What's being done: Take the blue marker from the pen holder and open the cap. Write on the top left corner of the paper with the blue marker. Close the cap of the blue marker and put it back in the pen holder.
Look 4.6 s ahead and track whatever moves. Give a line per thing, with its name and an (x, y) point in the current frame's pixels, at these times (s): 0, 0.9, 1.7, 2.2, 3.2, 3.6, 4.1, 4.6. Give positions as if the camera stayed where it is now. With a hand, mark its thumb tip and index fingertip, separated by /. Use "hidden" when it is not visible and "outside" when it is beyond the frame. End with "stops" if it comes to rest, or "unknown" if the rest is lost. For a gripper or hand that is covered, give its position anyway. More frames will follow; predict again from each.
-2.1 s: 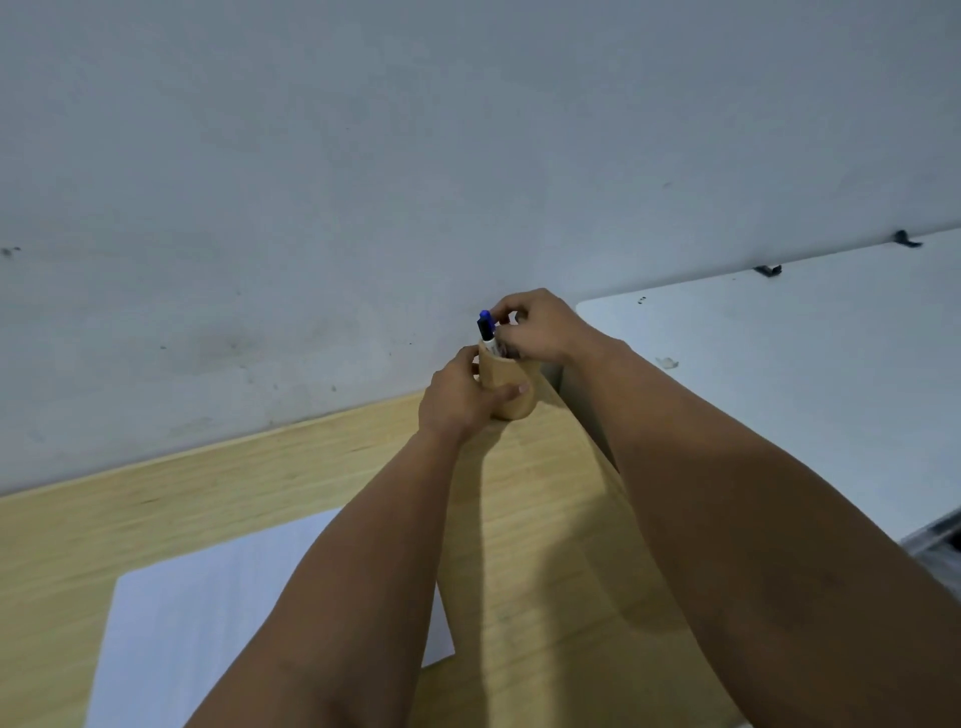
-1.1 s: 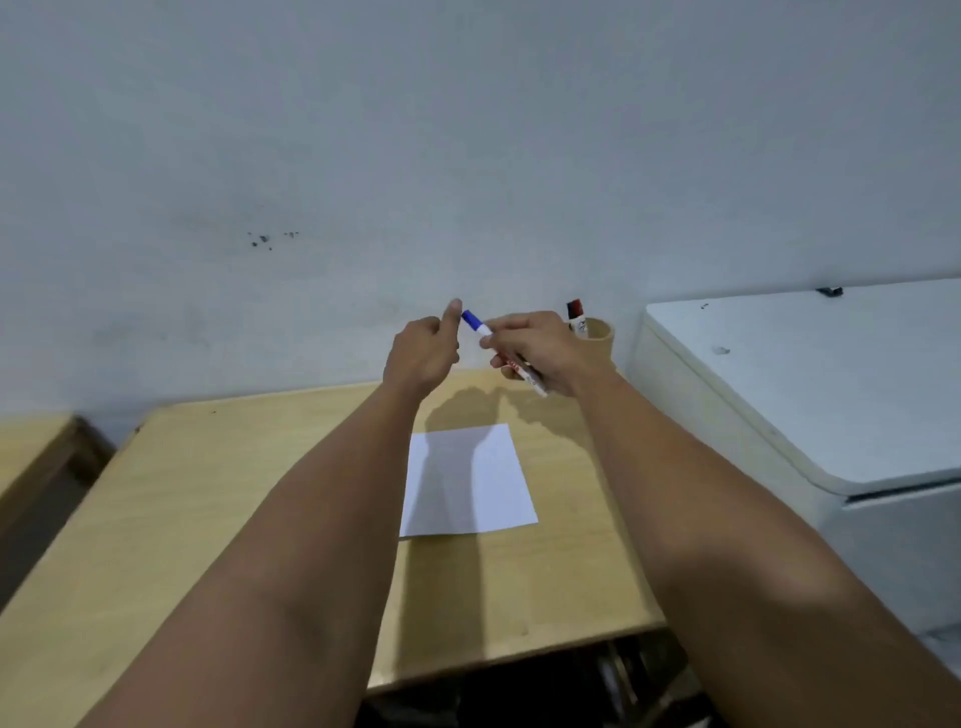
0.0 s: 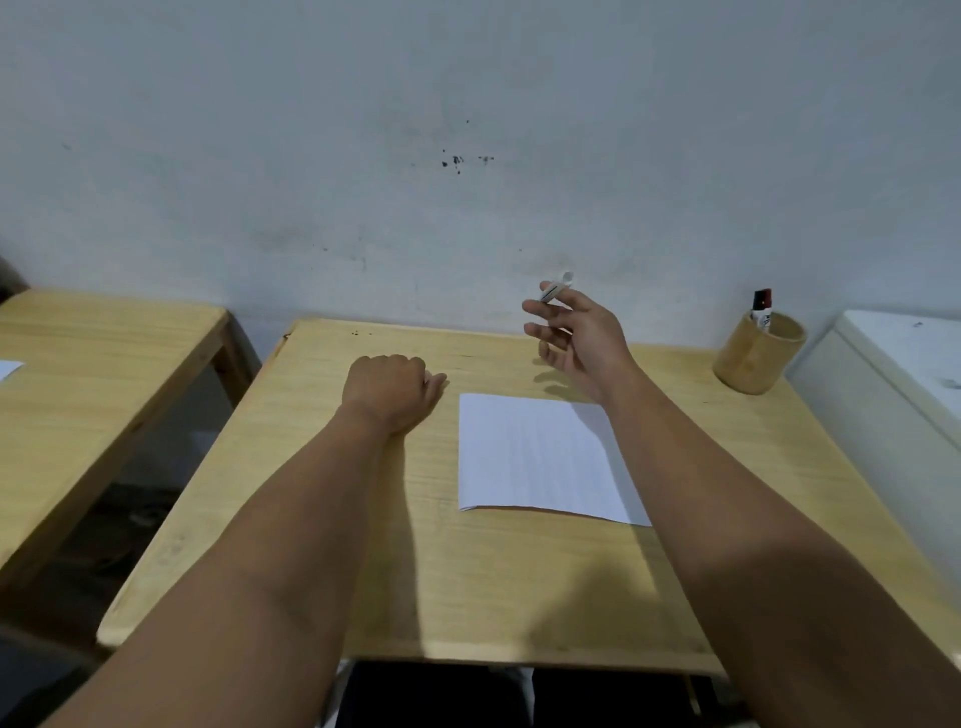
blue marker with white barrel: (554, 290) (518, 436) (510, 390) (504, 389) (520, 360) (528, 370) (532, 352) (688, 324)
blue marker cap: hidden (419, 384) (419, 384) (419, 384) (421, 378) (452, 335) (511, 317) (673, 295)
left hand: (440, 375)/(410, 383) (484, 496)/(466, 421) (485, 495)/(441, 410) (485, 497)/(441, 412) (419, 382)/(422, 379) (441, 332)/(449, 332) (502, 311)/(511, 315) (671, 291)/(675, 295)
right hand: (549, 320)/(541, 293) (490, 443)/(500, 403) (482, 378)/(480, 400) (478, 385)/(474, 404) (476, 340)/(490, 367) (521, 340)/(503, 334) (533, 359)/(535, 343) (687, 338)/(687, 317)

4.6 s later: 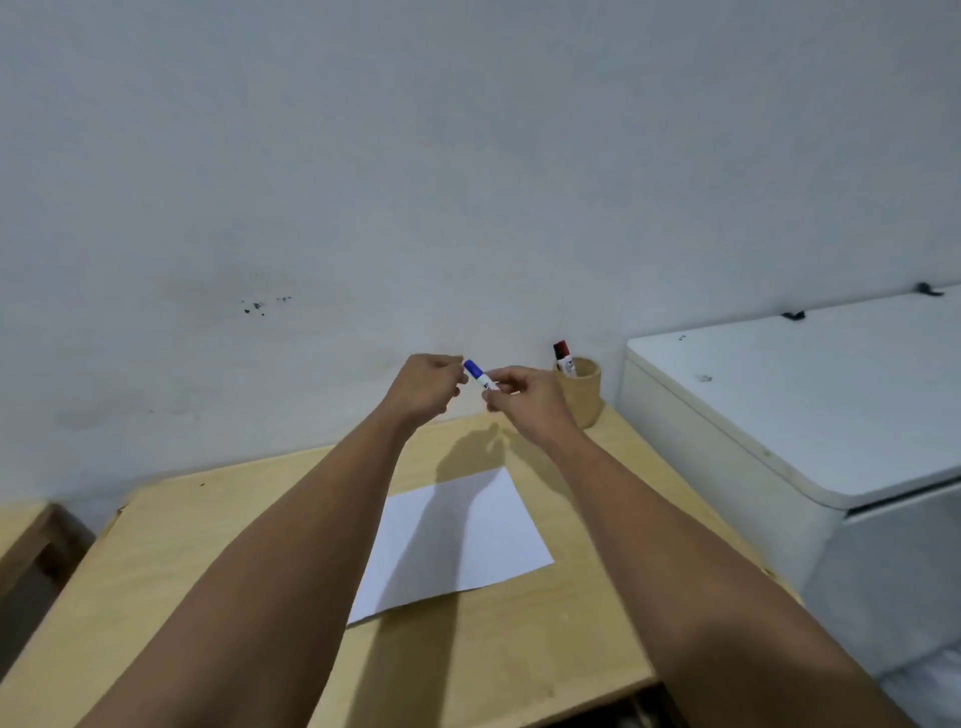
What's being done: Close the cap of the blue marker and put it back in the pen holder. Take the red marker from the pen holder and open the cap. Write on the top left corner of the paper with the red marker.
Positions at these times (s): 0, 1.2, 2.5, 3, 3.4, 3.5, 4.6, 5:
blue marker with white barrel: (493, 389) (575, 365) stops
blue marker cap: (473, 369) (571, 346) stops
red marker with white barrel: (571, 365) (579, 348) (304, 470) (362, 411) (368, 464) (354, 474) (349, 492) (354, 489)
red marker cap: (565, 348) (580, 322) (238, 461) (246, 491) (252, 517) stops
left hand: (457, 369)/(468, 370) (592, 403)/(557, 372) (223, 438)/(231, 485) (290, 495)/(252, 532) (304, 554)/(277, 530) (324, 586)/(289, 529) (326, 627)/(288, 536) (320, 602)/(289, 536)
right hand: (490, 401)/(484, 385) (571, 332)/(573, 331) (305, 481)/(313, 480) (366, 428)/(356, 416) (342, 460)/(333, 464) (320, 466)/(319, 485) (322, 505)/(334, 521) (322, 494)/(336, 513)

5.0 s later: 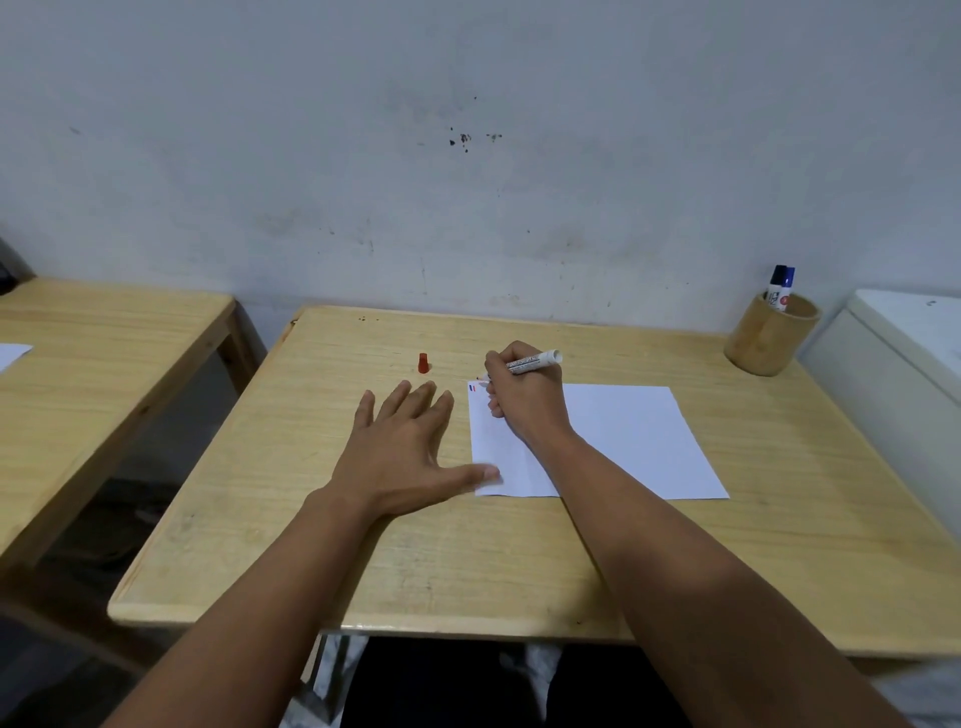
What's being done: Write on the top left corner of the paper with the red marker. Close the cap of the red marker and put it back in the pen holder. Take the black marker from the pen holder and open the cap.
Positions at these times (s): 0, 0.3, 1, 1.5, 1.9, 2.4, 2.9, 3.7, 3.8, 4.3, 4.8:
red marker with white barrel: (524, 365) (528, 348) (555, 323) (622, 319) (771, 298) (816, 277) (804, 286) (786, 299) stops
red marker cap: (423, 362) (421, 363) (506, 285) (595, 289) (767, 268) (827, 250) (813, 260) (790, 277) stops
black marker with white barrel: (773, 296) (773, 296) (773, 296) (773, 296) (773, 296) (773, 296) (772, 294) (682, 294) (618, 326) (476, 318) (550, 322)
black marker cap: (778, 275) (778, 275) (778, 275) (778, 275) (778, 275) (778, 275) (774, 273) (650, 236) (574, 266) (453, 304) (440, 329)
left hand: (490, 460)/(449, 390) (434, 359)/(430, 341) (493, 276)/(507, 275) (586, 280)/(600, 282) (761, 273)/(746, 239) (793, 347)/(734, 296) (790, 344)/(754, 316) (621, 219)/(610, 277) (580, 223)/(571, 298) (444, 282)/(431, 314) (439, 328)/(414, 355)
right hand: (487, 360)/(495, 382) (475, 327)/(493, 359) (552, 333)/(550, 307) (612, 323)/(613, 308) (759, 305)/(760, 294) (809, 276)/(823, 258) (759, 280)/(766, 272) (650, 272)/(637, 260) (582, 292)/(567, 287) (468, 326)/(463, 337) (545, 302)/(541, 274)

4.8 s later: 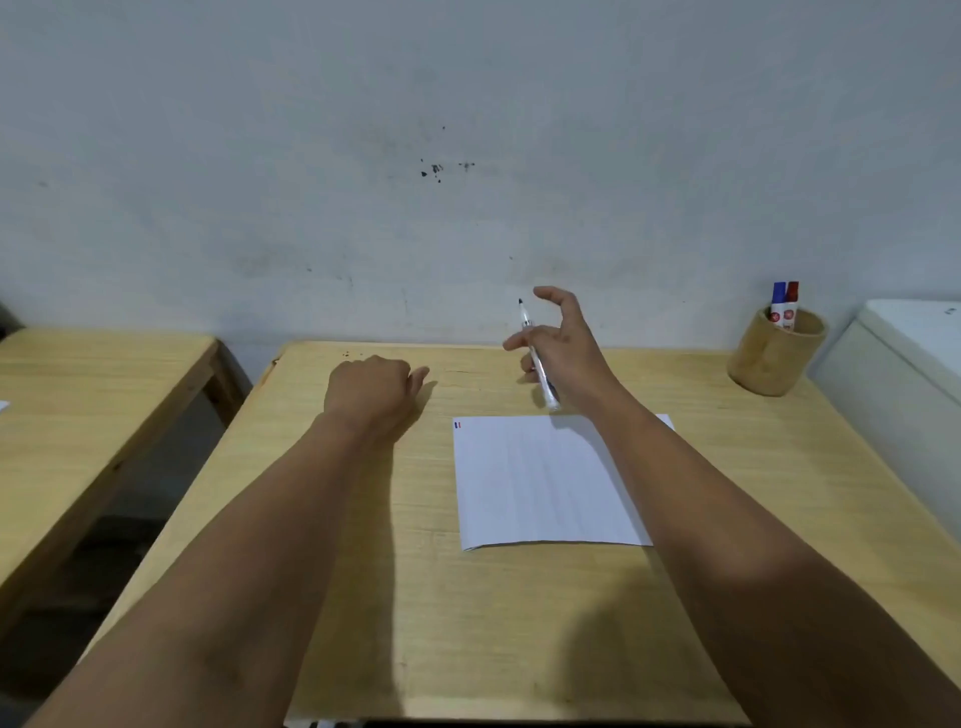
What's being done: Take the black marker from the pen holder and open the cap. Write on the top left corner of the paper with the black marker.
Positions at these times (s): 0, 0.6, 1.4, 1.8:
black marker with white barrel: (536, 354) (551, 350) (508, 405) (502, 406)
black marker cap: (418, 370) (406, 399) stops
left hand: (422, 364)/(397, 393) (443, 409)/(411, 400) (473, 543)/(437, 428) (473, 544)/(437, 429)
right hand: (530, 333)/(524, 304) (521, 341)/(505, 346) (474, 408)/(485, 428) (465, 408)/(472, 426)

